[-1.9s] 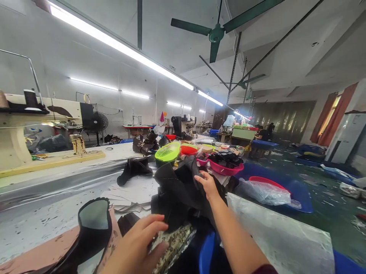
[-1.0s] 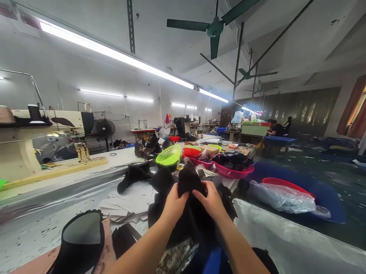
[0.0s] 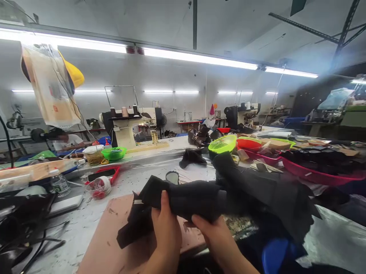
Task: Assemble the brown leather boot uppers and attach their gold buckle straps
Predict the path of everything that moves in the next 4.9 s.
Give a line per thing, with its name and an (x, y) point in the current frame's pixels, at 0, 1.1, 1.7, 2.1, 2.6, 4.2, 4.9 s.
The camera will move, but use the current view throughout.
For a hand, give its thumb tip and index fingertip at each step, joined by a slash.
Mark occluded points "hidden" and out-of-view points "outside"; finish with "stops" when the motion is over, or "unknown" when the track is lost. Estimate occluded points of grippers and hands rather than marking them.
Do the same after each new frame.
black fabric boot lining: (186, 199) (187, 202) (192, 201) (195, 196) (198, 198) (226, 211) (224, 212)
left hand: (172, 195)/(162, 187) (177, 182)/(178, 181) (189, 181)/(189, 181) (192, 183)/(190, 180) (186, 184)/(191, 181) (216, 213)/(206, 198) (208, 202)/(205, 207)
right hand: (193, 216)/(189, 199) (210, 219)/(208, 207) (201, 240)/(214, 236) (203, 229)/(208, 228) (209, 234)/(209, 224) (235, 211)/(226, 206) (251, 196)/(240, 206)

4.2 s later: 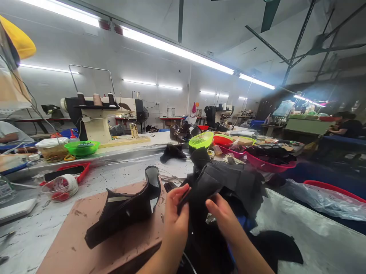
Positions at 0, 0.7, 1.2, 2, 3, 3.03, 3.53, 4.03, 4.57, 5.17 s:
black fabric boot lining: (200, 199) (199, 201) (190, 193) (169, 229) (144, 197) (144, 197) (149, 200) (163, 179) (180, 181) (182, 197)
left hand: (191, 202)/(183, 189) (185, 193)/(182, 198) (174, 187)/(175, 184) (125, 238)/(140, 226) (140, 184)/(140, 167) (144, 181)/(141, 165) (146, 174)/(146, 173) (145, 193)/(140, 194) (146, 214)/(139, 221) unknown
right hand: (208, 198)/(200, 195) (221, 184)/(212, 194) (201, 207)/(195, 202) (184, 195)/(181, 188) (156, 167)/(155, 165) (155, 167)/(154, 164) (157, 173)/(156, 174) (170, 159)/(171, 154) (180, 161)/(181, 161) (168, 190)/(167, 189)

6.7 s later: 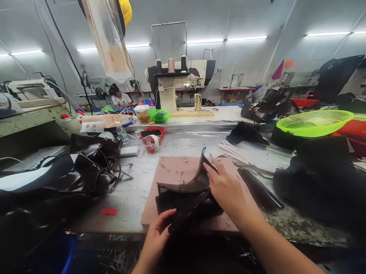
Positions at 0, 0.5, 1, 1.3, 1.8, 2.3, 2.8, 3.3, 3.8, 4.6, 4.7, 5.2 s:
black fabric boot lining: (174, 205) (184, 192) (263, 201) (276, 210) (273, 198) (265, 193) (275, 197) (271, 188) (285, 191) (301, 198) (305, 200) (303, 206)
brown leather boot upper: (192, 198) (188, 189) (304, 194) (334, 203) (357, 212) (340, 211) hidden hidden hidden hidden hidden outside
left hand: (176, 223)/(175, 211) (164, 217)/(170, 188) (242, 199)/(257, 208) (245, 199)/(253, 214) (261, 200)/(259, 201) (264, 199)/(253, 192) (253, 200)/(256, 205) (262, 191)/(263, 195) (270, 190)/(275, 195) (284, 201)/(294, 187) (290, 201)/(294, 187) (296, 221)/(284, 215)
right hand: (211, 177)/(202, 166) (187, 217)/(195, 219) (286, 234)/(287, 240) (295, 228)/(294, 233) (282, 199)/(295, 205) (277, 193)/(289, 201) (299, 224)/(275, 210) (288, 213)/(267, 198) (311, 212)/(286, 180) (333, 228)/(352, 229) (333, 223)/(359, 229) (323, 229)/(330, 231)

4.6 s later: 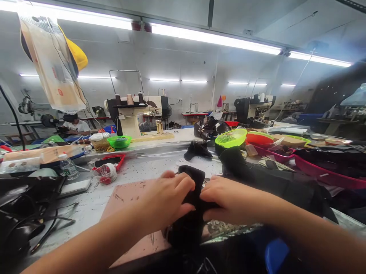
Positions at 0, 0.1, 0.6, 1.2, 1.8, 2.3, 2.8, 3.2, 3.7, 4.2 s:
black fabric boot lining: (193, 202) (197, 202) (201, 207) (203, 210) (203, 219) (202, 214) (202, 214) (202, 211) (200, 203) (195, 196)
brown leather boot upper: (186, 219) (190, 221) (186, 225) (189, 237) (196, 249) (191, 248) (189, 253) (188, 249) (188, 244) (185, 237)
left hand: (186, 207)/(189, 194) (191, 205)/(190, 194) (196, 220)/(189, 218) (192, 218)/(182, 213) (187, 232)/(176, 233) (191, 218)/(180, 222) (190, 217)/(183, 225) (192, 207)/(179, 212) (189, 195)/(186, 200) (183, 196)/(174, 194)
right hand: (208, 218)/(215, 215) (211, 214)/(220, 213) (212, 222)/(216, 221) (223, 222)/(215, 227) (221, 238)/(213, 235) (212, 230)/(206, 226) (211, 229)/(212, 226) (216, 227)/(204, 225) (201, 213)/(194, 203) (201, 203)/(206, 206)

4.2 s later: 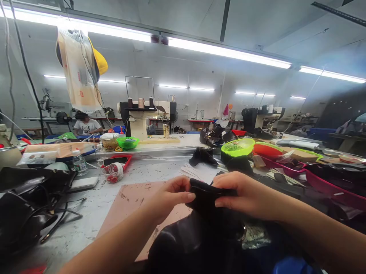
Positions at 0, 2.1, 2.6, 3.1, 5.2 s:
black fabric boot lining: (207, 198) hidden (176, 233) (156, 212) (197, 192)
brown leather boot upper: (197, 236) (192, 195) (180, 209) (176, 216) (166, 211)
left hand: (196, 197)/(186, 194) (165, 170)/(164, 174) (143, 211)/(148, 213) (159, 233)/(159, 215) (142, 223)/(149, 215)
right hand: (213, 205)/(218, 208) (184, 236)/(187, 229) (197, 195)/(194, 191) (193, 199)/(188, 197) (186, 214)/(184, 214)

